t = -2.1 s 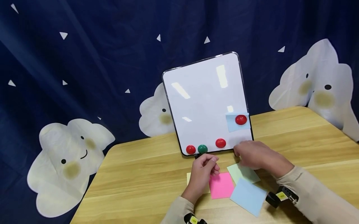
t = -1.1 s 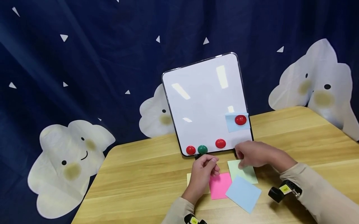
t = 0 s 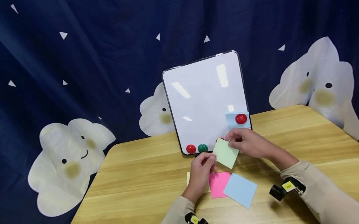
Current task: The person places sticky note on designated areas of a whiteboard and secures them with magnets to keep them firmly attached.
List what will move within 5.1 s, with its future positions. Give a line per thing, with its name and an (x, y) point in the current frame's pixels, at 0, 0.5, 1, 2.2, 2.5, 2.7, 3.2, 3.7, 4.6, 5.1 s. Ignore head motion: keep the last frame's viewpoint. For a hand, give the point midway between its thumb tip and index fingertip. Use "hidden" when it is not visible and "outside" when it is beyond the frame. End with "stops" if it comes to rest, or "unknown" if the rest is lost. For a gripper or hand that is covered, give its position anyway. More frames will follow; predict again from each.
light green sticky note: (225, 153) (224, 151) (224, 152) (217, 149) (215, 149) (214, 150) (214, 150) (211, 156) stops
light green sticky note: hidden hidden hidden (223, 155) (222, 157) (221, 158) (221, 165) (222, 167) (223, 164) (224, 164)
left hand: (215, 157) (216, 153) (220, 155) (213, 154) (211, 154) (209, 155) (208, 155) (210, 152) (205, 152) (202, 152)
right hand: (228, 144) (227, 141) (226, 141) (226, 141) (225, 143) (223, 145) (223, 156) (224, 161) (223, 155) (227, 156)

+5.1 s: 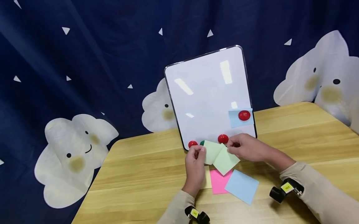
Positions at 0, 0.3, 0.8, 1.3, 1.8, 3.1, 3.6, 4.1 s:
light green sticky note: (211, 152) (211, 152) (209, 151) (204, 149) (202, 149) (207, 149) (219, 150) (222, 149)
light green sticky note: (226, 161) (228, 162) (229, 161) (230, 161) (235, 166) (232, 169) stops
left hand: (204, 149) (203, 149) (199, 149) (195, 149) (193, 148) (197, 145) (212, 149) (214, 153)
right hand: (229, 153) (232, 153) (236, 151) (237, 154) (240, 158) (229, 151) (227, 147) (229, 143)

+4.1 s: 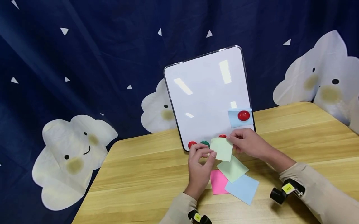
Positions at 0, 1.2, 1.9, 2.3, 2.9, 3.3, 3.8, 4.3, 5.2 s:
light green sticky note: (222, 149) (213, 139) (212, 127) (213, 128) (216, 127) (215, 127) (214, 124) (216, 125) (218, 126)
round red magnet: (222, 136) (222, 136) (223, 140) (222, 141) (224, 141) (224, 141) (224, 140) (223, 133) (222, 128)
left hand: (214, 153) (204, 135) (204, 123) (205, 124) (207, 124) (205, 125) (204, 123) (208, 125) (211, 125)
right hand: (229, 143) (224, 135) (224, 142) (225, 144) (226, 144) (226, 145) (225, 144) (223, 137) (223, 131)

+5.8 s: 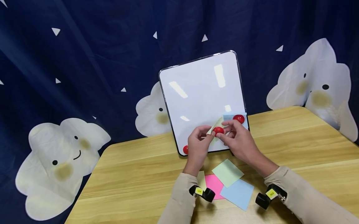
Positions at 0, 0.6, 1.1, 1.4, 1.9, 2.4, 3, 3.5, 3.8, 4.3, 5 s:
round red magnet: (218, 131) (218, 130) (217, 131) (218, 131) (220, 128) (228, 166) stops
right hand: (219, 131) (222, 134) (223, 133) (225, 131) (224, 130) (225, 130) (225, 129) (230, 143) (228, 151) (225, 163) (227, 170)

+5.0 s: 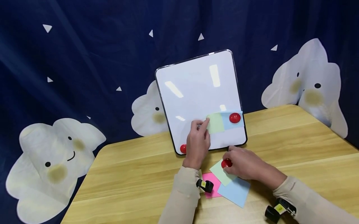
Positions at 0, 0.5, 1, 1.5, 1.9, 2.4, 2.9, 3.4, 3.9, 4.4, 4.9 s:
round red magnet: (226, 164) (226, 161) (225, 154) (225, 137) (220, 128) (215, 123) stops
left hand: (208, 124) (208, 124) (207, 123) (210, 123) (209, 123) (209, 123) (209, 122) (209, 124) (204, 127) (199, 131) (191, 141)
right hand: (224, 168) (225, 165) (223, 157) (222, 139) (218, 130) (213, 125) (211, 124) (211, 125) (209, 131) (205, 140) (202, 147)

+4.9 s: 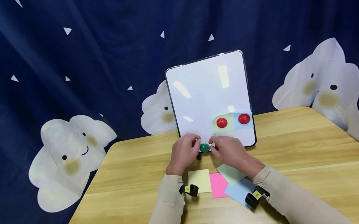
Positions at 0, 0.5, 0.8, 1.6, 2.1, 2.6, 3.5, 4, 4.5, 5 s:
pink sticky note: (219, 185) (219, 185) (219, 185) (219, 186) (220, 184) (220, 184) (220, 178) (220, 176) (216, 172) (211, 164)
left hand: (199, 140) (201, 144) (202, 147) (201, 151) (200, 149) (201, 150) (202, 150) (202, 150) (202, 150) (201, 147)
right hand: (210, 147) (210, 155) (211, 166) (216, 180) (218, 178) (217, 179) (216, 176) (215, 174) (209, 167) (206, 159)

